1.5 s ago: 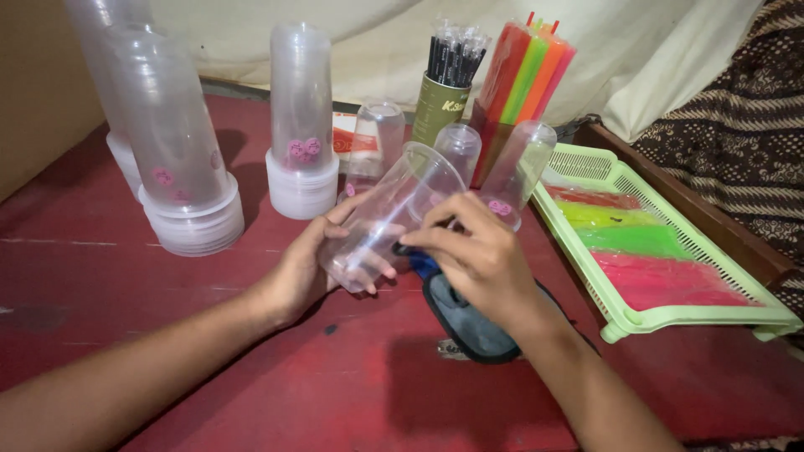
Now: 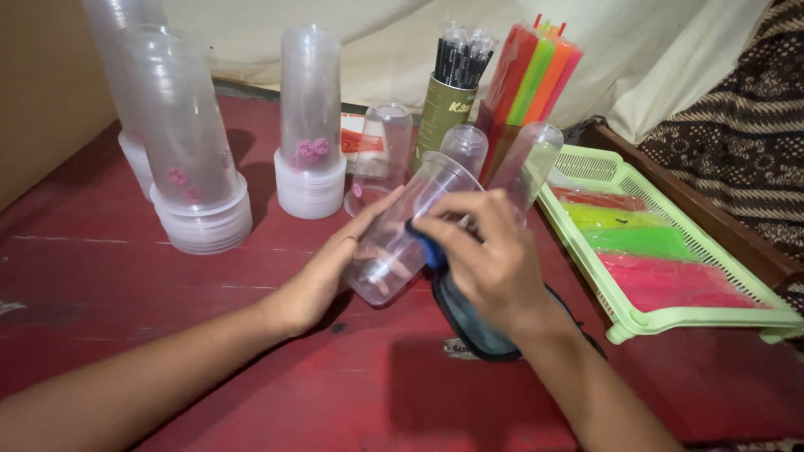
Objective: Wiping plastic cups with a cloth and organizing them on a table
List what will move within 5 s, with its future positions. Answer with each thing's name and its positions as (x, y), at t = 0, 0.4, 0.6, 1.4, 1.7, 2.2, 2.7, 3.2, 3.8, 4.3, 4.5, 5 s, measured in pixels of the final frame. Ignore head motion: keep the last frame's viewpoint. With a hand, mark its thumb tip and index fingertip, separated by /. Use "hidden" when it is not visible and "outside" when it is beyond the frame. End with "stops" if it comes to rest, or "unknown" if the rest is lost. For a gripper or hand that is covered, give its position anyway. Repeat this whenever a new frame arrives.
clear plastic cup: (411, 229) (408, 230) (406, 223) (409, 209) (412, 222) (416, 208) (422, 204) (421, 215) (413, 215) (417, 209) (415, 201) (426, 226)
blue and grey cloth: (471, 308) (480, 279) (467, 279) (467, 310) (477, 261) (470, 313) (475, 319) (474, 276) (467, 289) (492, 317) (486, 324) (481, 280)
left hand: (377, 254)/(409, 187) (375, 247)/(402, 181) (371, 244)/(398, 178) (359, 244)/(392, 179) (375, 269)/(404, 184) (385, 285)/(391, 181) (394, 275)/(402, 194) (390, 282)/(407, 197) (391, 284)/(396, 190) (404, 294)/(399, 185) (407, 288)/(392, 184) (407, 312)/(415, 204)
right hand: (443, 225)/(421, 222) (473, 185)/(473, 185) (446, 200)/(448, 188) (416, 236)/(401, 224) (480, 191)/(476, 161) (408, 253)/(404, 238) (410, 255)/(413, 253) (476, 196)/(481, 182) (444, 212)/(444, 194) (397, 279)/(393, 276) (401, 266)/(398, 261) (486, 192)/(480, 179)

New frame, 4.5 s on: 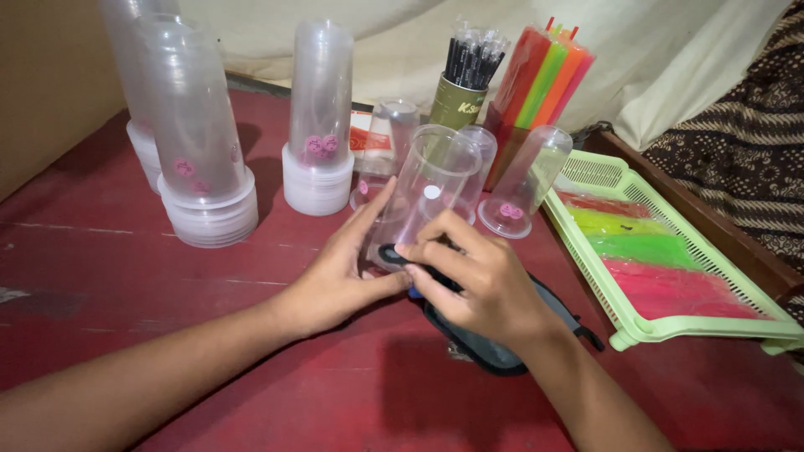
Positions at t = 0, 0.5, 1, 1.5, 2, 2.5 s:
clear plastic cup: (423, 201) (434, 226) (428, 226) (445, 211) (429, 207) (431, 216)
blue and grey cloth: (492, 326) (488, 282) (484, 303) (520, 306) (487, 292) (484, 282)
left hand: (413, 288)/(400, 183) (412, 312)/(424, 204) (408, 304)/(426, 199) (405, 296)/(416, 189) (399, 283)/(406, 184) (397, 290)/(407, 188)
right hand: (408, 266)/(406, 261) (495, 194)/(490, 180) (452, 214)/(445, 203) (396, 274)/(386, 270) (473, 206)/(461, 198) (479, 199)/(473, 180)

